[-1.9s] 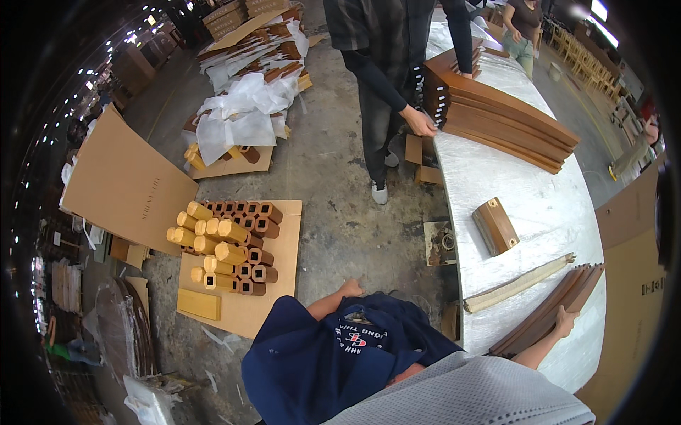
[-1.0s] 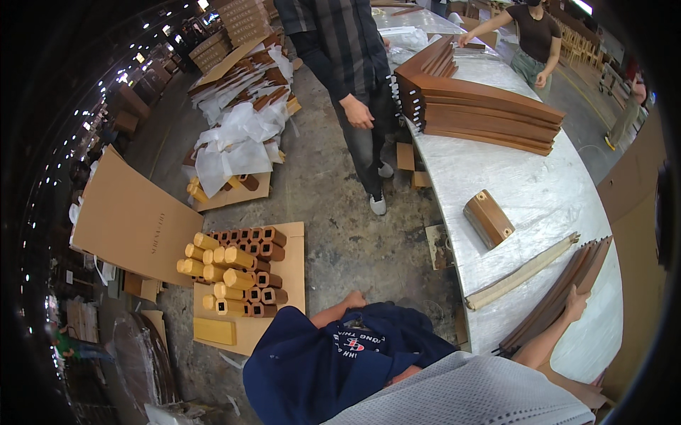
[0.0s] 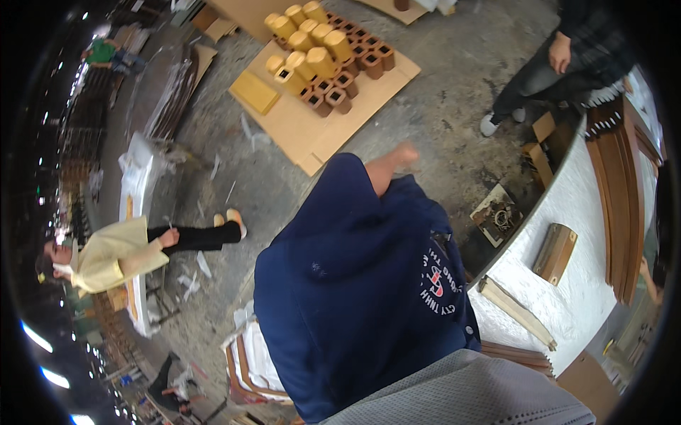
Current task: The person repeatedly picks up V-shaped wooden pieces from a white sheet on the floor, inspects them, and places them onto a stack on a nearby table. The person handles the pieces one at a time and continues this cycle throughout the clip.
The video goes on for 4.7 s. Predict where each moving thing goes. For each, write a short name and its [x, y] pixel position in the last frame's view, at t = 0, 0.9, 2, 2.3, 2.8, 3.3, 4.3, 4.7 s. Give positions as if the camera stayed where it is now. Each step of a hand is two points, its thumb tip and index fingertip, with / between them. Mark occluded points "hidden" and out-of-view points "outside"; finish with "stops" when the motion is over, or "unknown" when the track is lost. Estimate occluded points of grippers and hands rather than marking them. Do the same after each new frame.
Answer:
left hand: [412, 162]/[409, 161] [367, 147]/[363, 147] [418, 178]/[415, 177] [421, 180]/[420, 176] [417, 181]/[420, 174] [418, 183]/[421, 176] [404, 229]/[409, 226] [390, 257]/[392, 257]
right hand: [537, 365]/[537, 382] [520, 373]/[516, 388] [519, 371]/[519, 386] [520, 371]/[519, 386] [521, 371]/[518, 387] [521, 370]/[517, 386] [430, 352]/[443, 370] [323, 297]/[323, 298]

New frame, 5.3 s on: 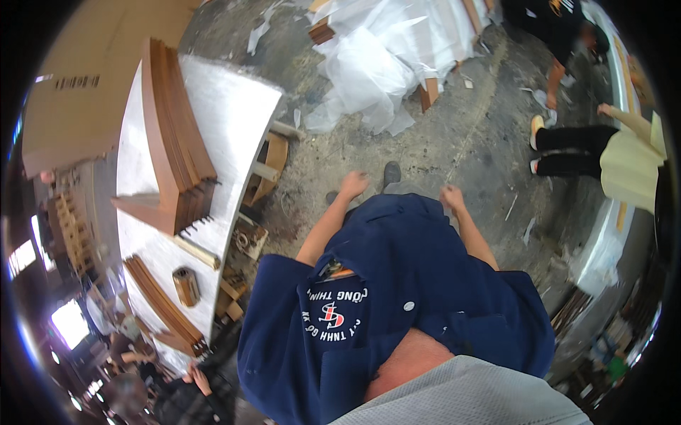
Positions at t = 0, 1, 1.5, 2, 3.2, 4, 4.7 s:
V-shaped brown wooden piece: hidden outside outside outside outside [462, 0] outside
left hand: [367, 181]/[365, 175] [419, 160]/[418, 160] [457, 63]/[454, 66] [503, 26]/[495, 25] [504, 25]/[490, 17] [492, 37]/[476, 28] outside
right hand: [443, 190]/[444, 190] [521, 117]/[519, 116] [543, 95]/[543, 98] [526, 38]/[525, 38] outside [478, 16]/[476, 21] [488, 3]/[485, 11]

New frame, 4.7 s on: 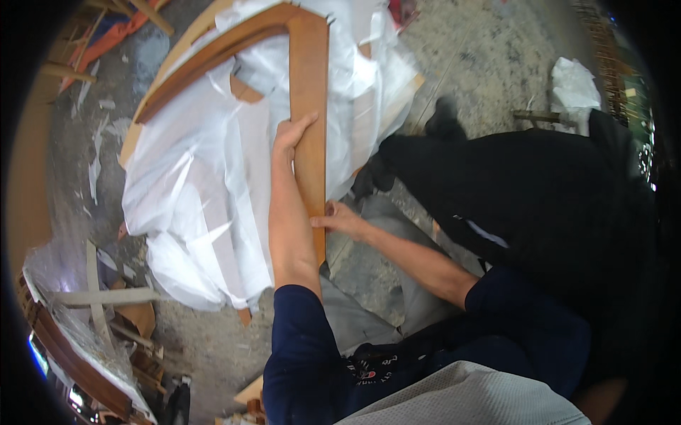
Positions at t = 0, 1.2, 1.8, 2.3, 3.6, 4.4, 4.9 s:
V-shaped brown wooden piece: [309, 64] outside outside outside outside outside [118, 402]
V-shaped brown wooden piece: [285, 25] [233, 399] outside outside outside outside [111, 392]
left hand: [316, 121]/[308, 128] outside outside outside outside outside [93, 403]/[94, 396]
right hand: [310, 225]/[315, 210] outside outside outside outside outside/[99, 419] [75, 387]/[74, 375]

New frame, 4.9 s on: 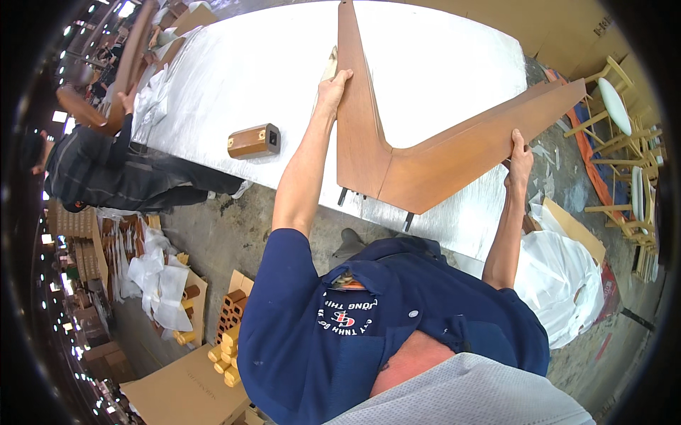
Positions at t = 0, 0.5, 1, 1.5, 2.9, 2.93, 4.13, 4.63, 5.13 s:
V-shaped brown wooden piece: [388, 175] [390, 169] [390, 169] [390, 169] [377, 161] [381, 160] [170, 134] [201, 127] [158, 123]
V-shaped brown wooden piece: [392, 155] [409, 183] stops
long pale wooden strip: [321, 127] [321, 127] [327, 126] [312, 116] [307, 113] stops
left hand: [351, 72]/[353, 81] [249, 117]/[239, 115] [239, 198]/[236, 192] [250, 129]/[249, 127] [352, 116]/[368, 126] [352, 112]/[369, 125] [161, 88]/[169, 77] [183, 93]/[186, 90] [128, 121]/[127, 104]
right hand: [517, 130]/[511, 137] [487, 118]/[496, 108] [306, 188]/[309, 169] [306, 170]/[318, 153] [383, 143]/[422, 132] [398, 143]/[439, 137] [218, 112]/[247, 94] [281, 105]/[296, 101] [256, 49]/[274, 45]

